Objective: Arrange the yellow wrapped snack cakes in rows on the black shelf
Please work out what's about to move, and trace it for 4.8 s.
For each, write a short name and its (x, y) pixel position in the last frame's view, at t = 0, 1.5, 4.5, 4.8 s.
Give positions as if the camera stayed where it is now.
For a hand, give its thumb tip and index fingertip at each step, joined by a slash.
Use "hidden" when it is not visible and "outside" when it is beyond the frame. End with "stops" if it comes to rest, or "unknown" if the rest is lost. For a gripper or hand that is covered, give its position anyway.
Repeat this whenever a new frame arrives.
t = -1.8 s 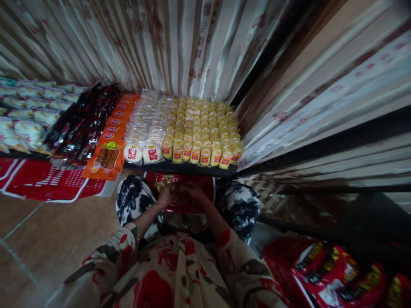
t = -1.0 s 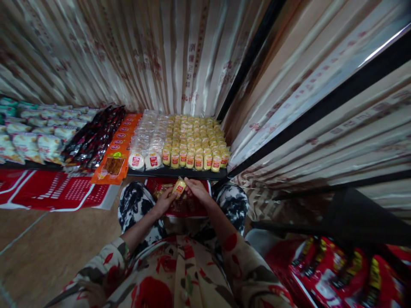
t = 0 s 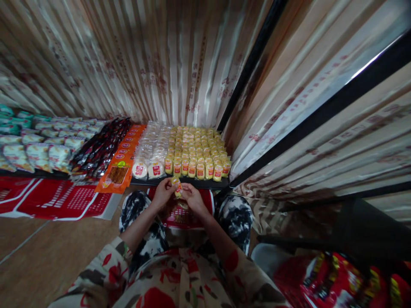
yellow wrapped snack cake: (178, 188) (168, 170) stops
left hand: (178, 185)/(176, 181) (168, 174)/(164, 170) (184, 208)/(184, 209) (180, 207)/(180, 206)
right hand: (180, 191)/(180, 187) (181, 183)/(178, 173) (185, 197)/(183, 203) (185, 197)/(183, 201)

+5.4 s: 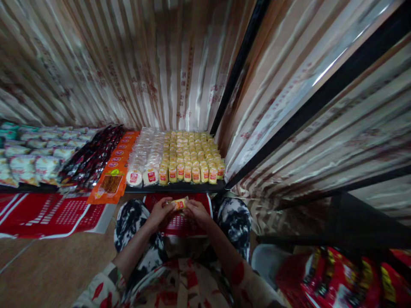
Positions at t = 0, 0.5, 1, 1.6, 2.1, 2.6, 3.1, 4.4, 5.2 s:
yellow wrapped snack cake: (179, 204) (178, 196) (180, 179) (181, 177) stops
left hand: (176, 203)/(173, 200) (175, 192)/(174, 186) (179, 181)/(181, 172) (180, 177)/(184, 170) (176, 184)/(180, 178) (177, 188)/(181, 179) (177, 190)/(183, 179) (174, 186)/(177, 179) (165, 186)/(167, 176)
right hand: (183, 201)/(184, 204) (186, 200)/(189, 196) (183, 194)/(183, 183) (185, 193)/(181, 184) (183, 191)/(180, 182) (186, 191)/(182, 180) (192, 188)/(189, 174) (192, 189)/(187, 177) (176, 188)/(173, 176)

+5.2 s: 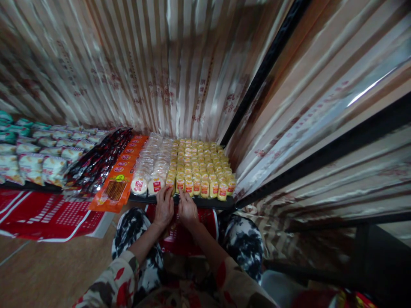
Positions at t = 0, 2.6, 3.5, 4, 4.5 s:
yellow wrapped snack cake: hidden hidden hidden (189, 226) (203, 208)
left hand: (171, 199)/(173, 188) (182, 221)/(183, 223) unknown

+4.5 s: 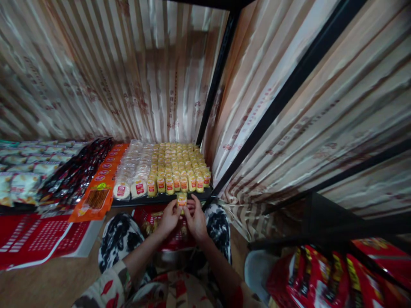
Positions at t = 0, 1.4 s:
yellow wrapped snack cake: (182, 200) (206, 184)
left hand: (182, 207)/(183, 202) (203, 188)/(202, 189)
right hand: (187, 208)/(191, 195) (200, 207)/(208, 191)

